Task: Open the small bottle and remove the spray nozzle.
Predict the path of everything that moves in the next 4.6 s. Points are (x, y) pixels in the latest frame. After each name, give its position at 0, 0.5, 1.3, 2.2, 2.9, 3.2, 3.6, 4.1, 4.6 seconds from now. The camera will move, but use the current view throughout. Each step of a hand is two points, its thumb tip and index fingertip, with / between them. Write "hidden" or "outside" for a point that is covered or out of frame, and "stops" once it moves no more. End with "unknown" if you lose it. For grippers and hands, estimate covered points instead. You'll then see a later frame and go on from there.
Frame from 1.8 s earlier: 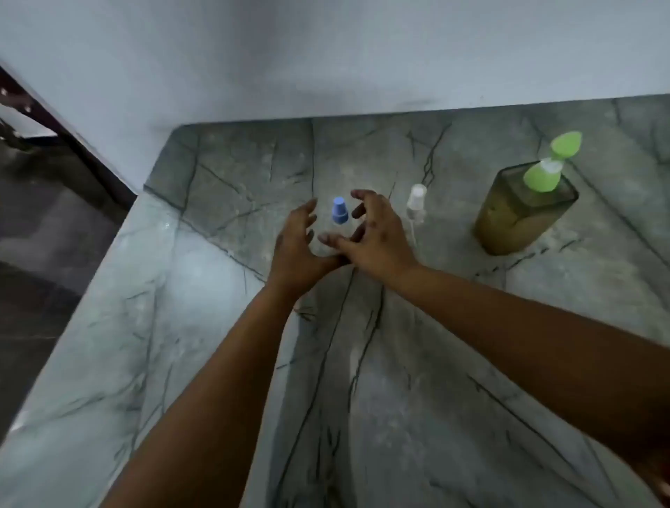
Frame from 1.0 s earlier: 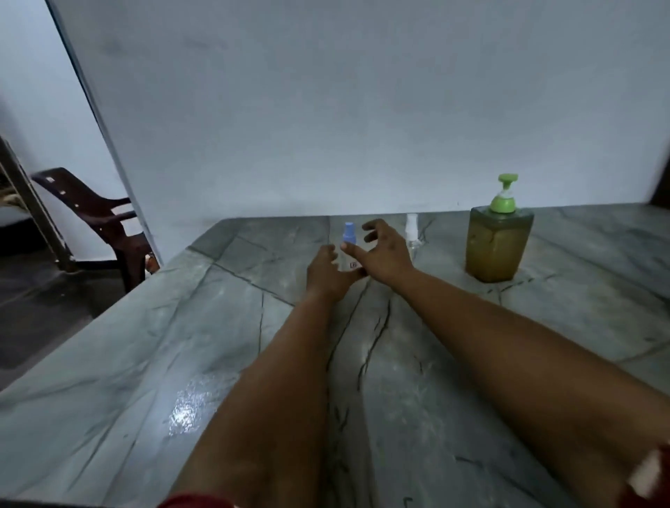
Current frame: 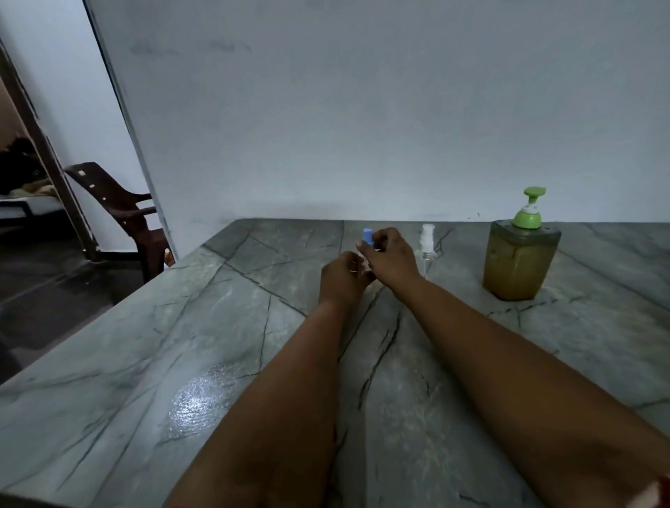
blue spray nozzle: (367, 237) (365, 235) (367, 237) (366, 233) (428, 167) (518, 173) (562, 260) (621, 375) (616, 370)
left hand: (374, 271)/(365, 265) (375, 270)/(363, 266) (376, 273)/(366, 263) (377, 276)/(361, 266) (388, 282)/(357, 262) (398, 245)/(352, 223) (472, 285)/(427, 265) (484, 310)/(444, 284) (453, 293)/(416, 268)
right hand: (359, 241)/(372, 237) (362, 240)/(368, 227) (357, 240)/(369, 231) (362, 238)/(366, 230) (424, 168)/(431, 161) (509, 173)/(514, 164) (607, 322)/(608, 320) (622, 369)/(628, 364) (594, 309)/(598, 304)

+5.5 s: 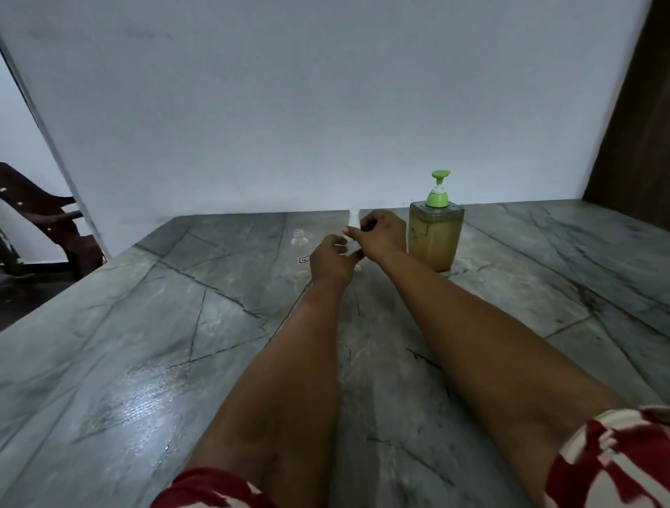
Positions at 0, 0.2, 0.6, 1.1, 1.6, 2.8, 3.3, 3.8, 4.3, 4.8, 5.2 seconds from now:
white spray nozzle: (354, 220) (354, 219) (355, 218) (355, 219) (355, 217) (356, 218) (357, 217) (356, 217) (356, 218) (378, 179) (404, 142)
right hand: (345, 226)/(361, 227) (350, 224)/(359, 225) (346, 223)/(364, 217) (346, 224)/(358, 218) (347, 221)/(359, 210) (361, 217)/(358, 212) (352, 223)/(362, 216) (355, 224)/(361, 206) (357, 225)/(358, 209) (372, 187)/(380, 173) (392, 143)/(404, 136)

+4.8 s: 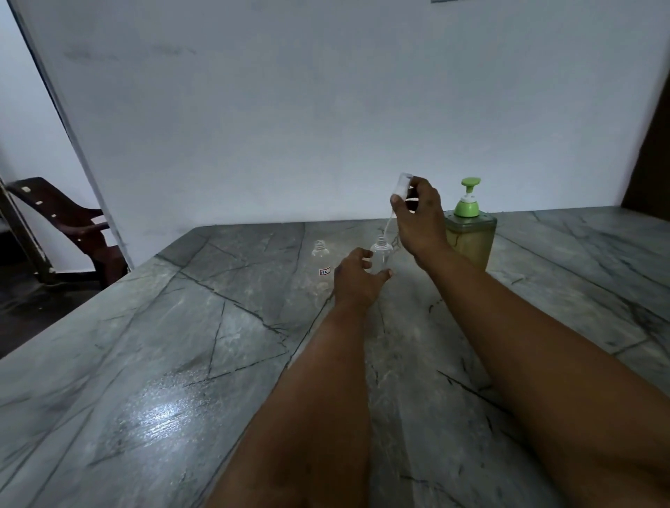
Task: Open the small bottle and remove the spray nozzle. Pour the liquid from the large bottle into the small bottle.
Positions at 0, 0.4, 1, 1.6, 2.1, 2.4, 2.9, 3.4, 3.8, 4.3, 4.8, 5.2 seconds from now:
white spray nozzle: (402, 188) (432, 147) (524, 248) (529, 323) (531, 345) (531, 345) (531, 345) (531, 345) (531, 345) hidden hidden hidden
large bottle with green pump: (471, 242) (471, 242) (471, 242) (471, 242) (471, 242) (471, 242) (471, 242) (464, 249) (462, 243) (439, 305) (433, 305) (427, 294)
left hand: (392, 270)/(371, 256) (396, 273)/(366, 252) (438, 271)/(397, 254) (505, 333)/(482, 306) (501, 334)/(479, 304) (480, 317)/(460, 290) (449, 267)/(431, 234) (479, 241)/(452, 232) (469, 240)/(454, 218) (411, 302)/(420, 266) (458, 280)/(392, 231) (449, 283)/(412, 237)
right hand: (396, 195)/(405, 181) (419, 149)/(432, 141) (519, 250)/(533, 246) (519, 332)/(534, 317) (587, 273)/(574, 271) (582, 273)/(565, 274) (523, 241)/(514, 220) (476, 229)/(471, 227) (488, 217)/(474, 217) (474, 278)/(467, 292) (412, 212)/(447, 211) (428, 206)/(412, 214)

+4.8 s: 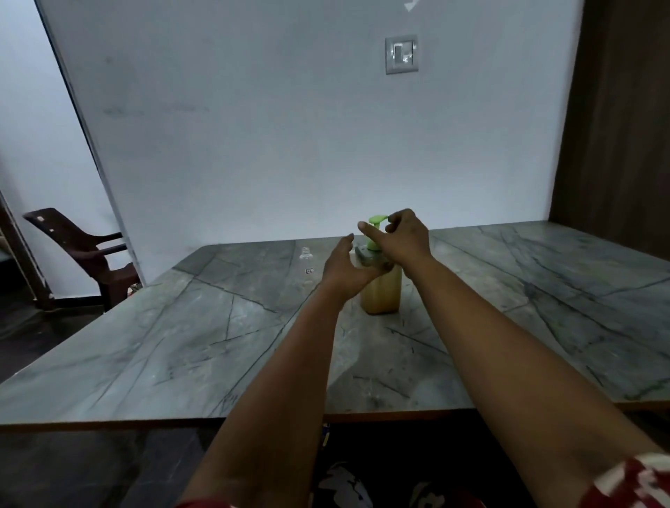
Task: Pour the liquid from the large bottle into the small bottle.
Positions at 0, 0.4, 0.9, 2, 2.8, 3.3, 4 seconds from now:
small clear bottle with sticker: (307, 264) (307, 264) (307, 264) (307, 264) (307, 264) (310, 238) (343, 239)
left hand: (392, 263)/(353, 236) (390, 268)/(367, 240) (384, 270)/(368, 241) (382, 268)/(365, 238) (317, 260)/(285, 248) (315, 236)/(315, 237) (361, 240)/(364, 234)
right hand: (361, 221)/(387, 221) (374, 218)/(366, 224) (358, 205)/(358, 230) (351, 199)/(356, 216) (359, 215)/(357, 220) (357, 211)/(356, 215) (355, 207)/(358, 213)

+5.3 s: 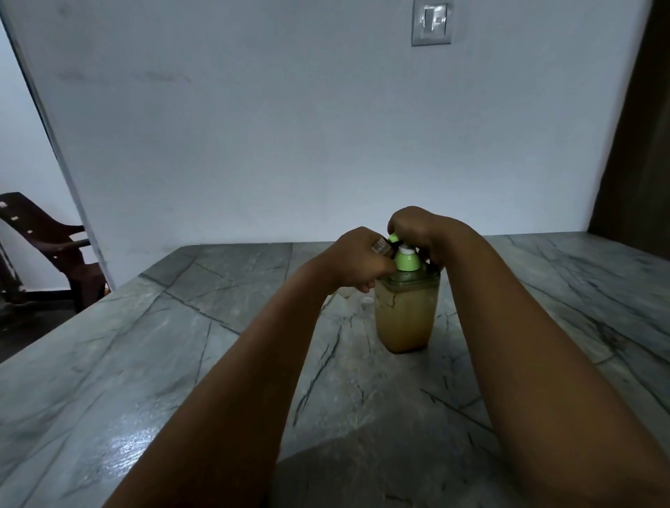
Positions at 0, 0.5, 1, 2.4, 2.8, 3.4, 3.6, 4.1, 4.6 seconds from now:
small clear bottle with sticker: (376, 252) (374, 251) (374, 250) (361, 269) stops
left hand: (388, 266)/(385, 267) (387, 263)/(390, 267) (387, 264)/(388, 267) (372, 236)/(383, 258) (379, 238)/(392, 250) (378, 234)/(395, 252) stops
right hand: (403, 239)/(404, 233) (406, 247)/(406, 242) (403, 234)/(404, 240) (391, 233)/(382, 233) (398, 226)/(392, 237) (396, 229)/(394, 233) (401, 234)/(400, 241) (403, 233)/(400, 240) (389, 231)/(397, 243)

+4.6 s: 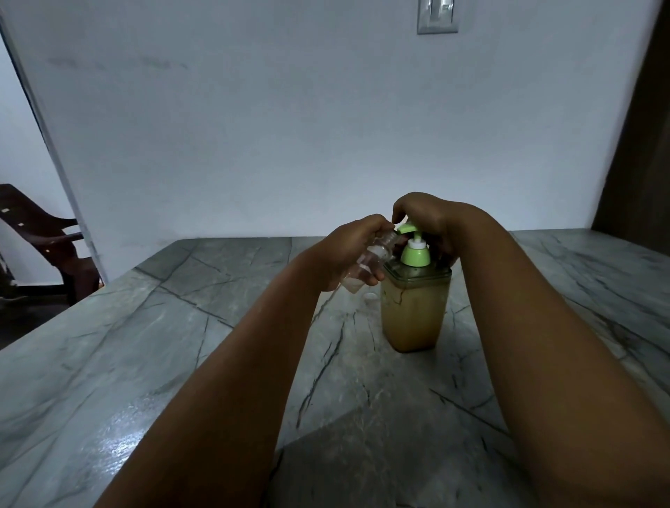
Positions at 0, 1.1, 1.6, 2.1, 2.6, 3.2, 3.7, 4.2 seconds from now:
left hand: (387, 225)/(405, 245) (385, 226)/(397, 248) stops
right hand: (398, 223)/(406, 236) (410, 232)/(411, 240) (392, 222)/(403, 238) (407, 236)/(400, 249) (398, 230)/(401, 242) (395, 224)/(407, 236) (398, 228)/(401, 236) (404, 224)/(406, 226)

